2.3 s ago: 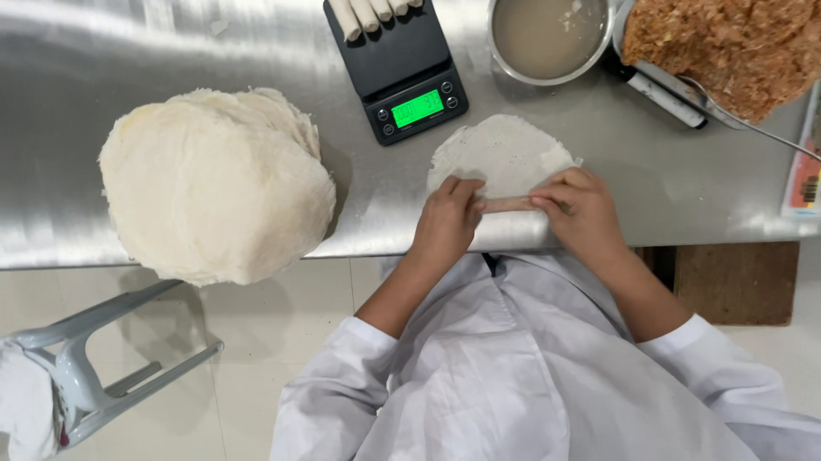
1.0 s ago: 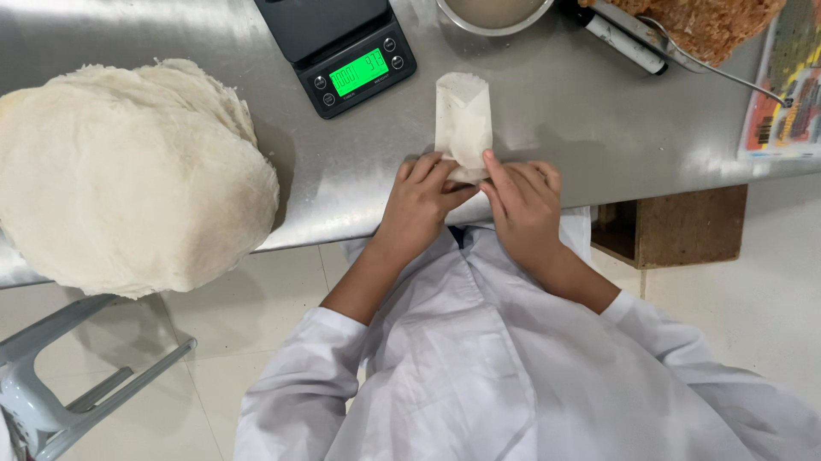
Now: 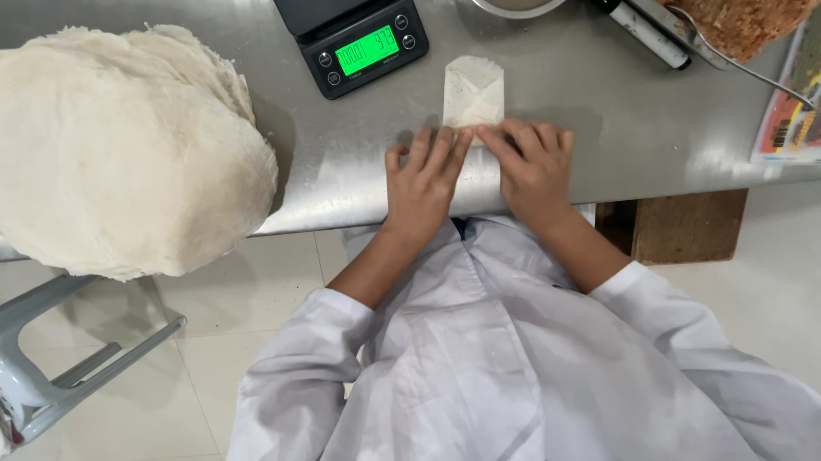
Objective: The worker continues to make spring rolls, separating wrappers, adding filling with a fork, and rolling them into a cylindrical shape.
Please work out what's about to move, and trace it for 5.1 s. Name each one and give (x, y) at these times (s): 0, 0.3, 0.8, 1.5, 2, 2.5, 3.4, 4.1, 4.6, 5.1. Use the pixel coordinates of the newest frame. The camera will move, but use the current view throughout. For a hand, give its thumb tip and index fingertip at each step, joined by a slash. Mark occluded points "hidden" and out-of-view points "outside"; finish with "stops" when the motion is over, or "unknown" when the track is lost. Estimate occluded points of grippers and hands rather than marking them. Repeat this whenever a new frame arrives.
spring roll in a thin white wrapper: (473, 102) (466, 129) (467, 136) (463, 141) (466, 133) (467, 133) (465, 99) outside hidden hidden
round white spring roll wrapper: (126, 160) (126, 160) (126, 160) (126, 160) (126, 160) (126, 160) (126, 160) (126, 160) (126, 160) (408, 138)
left hand: (457, 144)/(471, 133) (450, 156)/(461, 149) (467, 184)/(477, 148) (471, 160)/(477, 146) (466, 152)/(478, 131) (453, 141)/(452, 126) (437, 116)/(463, 98) (414, 152)/(382, 116) (403, 150)/(399, 134) (422, 224)/(416, 191)
right hand: (492, 140)/(477, 126) (487, 153)/(480, 144) (539, 64)/(526, 49) (492, 104)/(442, 109) (535, 119)/(479, 109) (487, 138)/(481, 129) (494, 97)/(472, 94) (368, 11)/outside unknown

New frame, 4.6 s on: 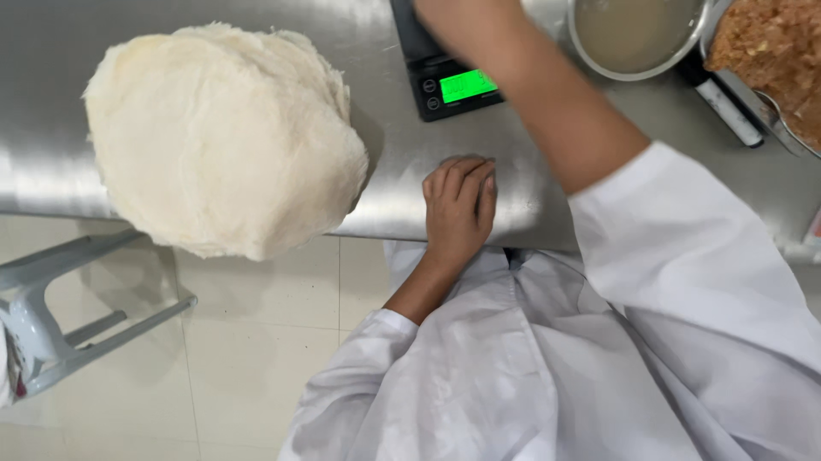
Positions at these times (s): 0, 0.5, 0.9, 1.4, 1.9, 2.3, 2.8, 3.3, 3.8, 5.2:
round white spring roll wrapper: (223, 147) (498, 169) (557, 179) (566, 181) (558, 189) (581, 185) (587, 188) (572, 199) (585, 196) (735, 195)
left hand: (494, 180)/(494, 165) (486, 250)/(485, 217) (491, 228)/(494, 218) (519, 221)/(516, 210) (508, 222)/(507, 215) (518, 225)/(517, 191) (523, 216)/(534, 185) (517, 220)/(543, 186) (531, 222)/(553, 192) (336, 184)/(343, 187)

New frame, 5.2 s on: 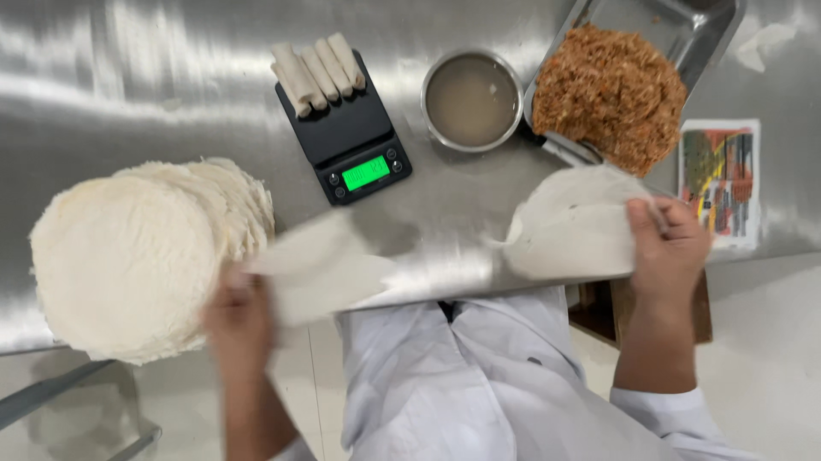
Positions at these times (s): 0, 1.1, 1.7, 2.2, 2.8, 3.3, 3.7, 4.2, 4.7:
round white spring roll wrapper: (580, 224) (455, 238) (453, 236) (451, 239) (452, 235) (455, 224) (448, 225) (445, 227) (457, 220)
round white spring roll wrapper: (314, 269) (161, 262) stops
metal fork: (603, 161) (625, 172) (626, 164) (495, 268) (517, 263) (623, 177) (629, 185) stops
left hand: (255, 275)/(264, 277) (498, 249)/(497, 214) (478, 300)/(485, 259) (445, 295)/(449, 294) (458, 271)/(461, 261) (454, 249)/(449, 249) (457, 267)/(450, 261) (406, 263)/(407, 256) (440, 259)/(449, 252)
right hand: (622, 205)/(624, 206) (645, 175)/(638, 169) (629, 163)/(625, 159) (506, 271)/(496, 268) (532, 259)/(530, 259) (636, 176)/(607, 170) (470, 268)/(463, 259) (450, 260)/(437, 253) (494, 250)/(481, 244)

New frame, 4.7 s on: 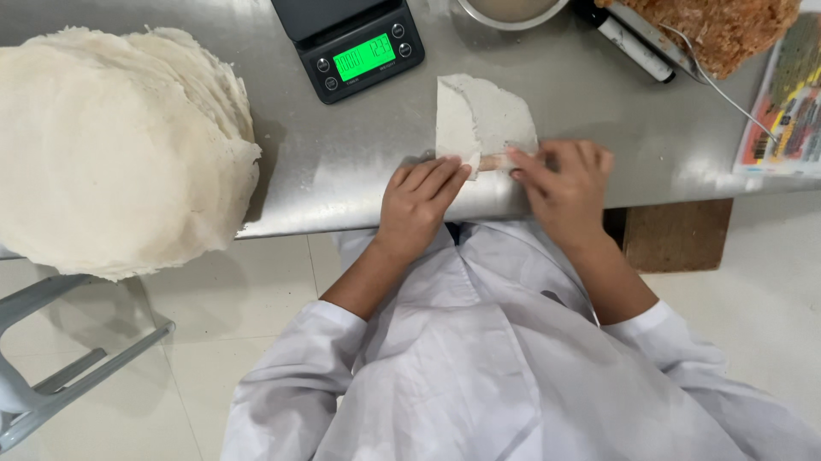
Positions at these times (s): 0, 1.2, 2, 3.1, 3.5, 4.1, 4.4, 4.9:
round white spring roll wrapper: (482, 127) (470, 117) (469, 142) (469, 134) (469, 135) (471, 123) (469, 163) (413, 107)
left hand: (459, 176)/(471, 167) (458, 154)/(467, 146) (466, 184)/(474, 153) (461, 159)/(473, 139) (457, 161)/(463, 146) (453, 131)/(457, 119) (456, 167)/(456, 154) (413, 154)/(414, 131)
right hand: (523, 167)/(509, 159) (483, 152)/(472, 138) (538, 69)/(530, 50) (532, 140)/(485, 123) (485, 161)/(479, 152) (487, 133)/(474, 112) (486, 162)/(473, 147) (414, 107)/(403, 44)

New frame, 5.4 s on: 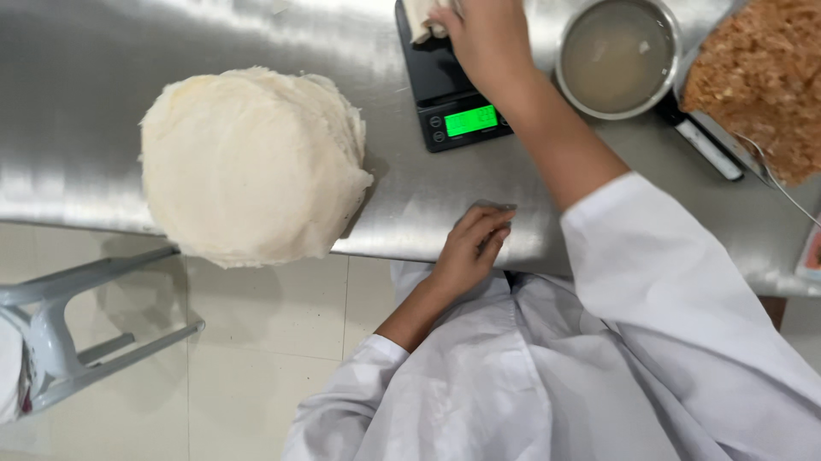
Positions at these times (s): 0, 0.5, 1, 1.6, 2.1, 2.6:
round white spring roll wrapper: (254, 170) (258, 174) (554, 227) (617, 233) (564, 209) (566, 211)
left hand: (503, 229)/(511, 211) (363, 195)/(359, 188) (514, 213)/(511, 202) (531, 245)/(552, 230) (515, 225)/(529, 250) (519, 202)/(521, 191)

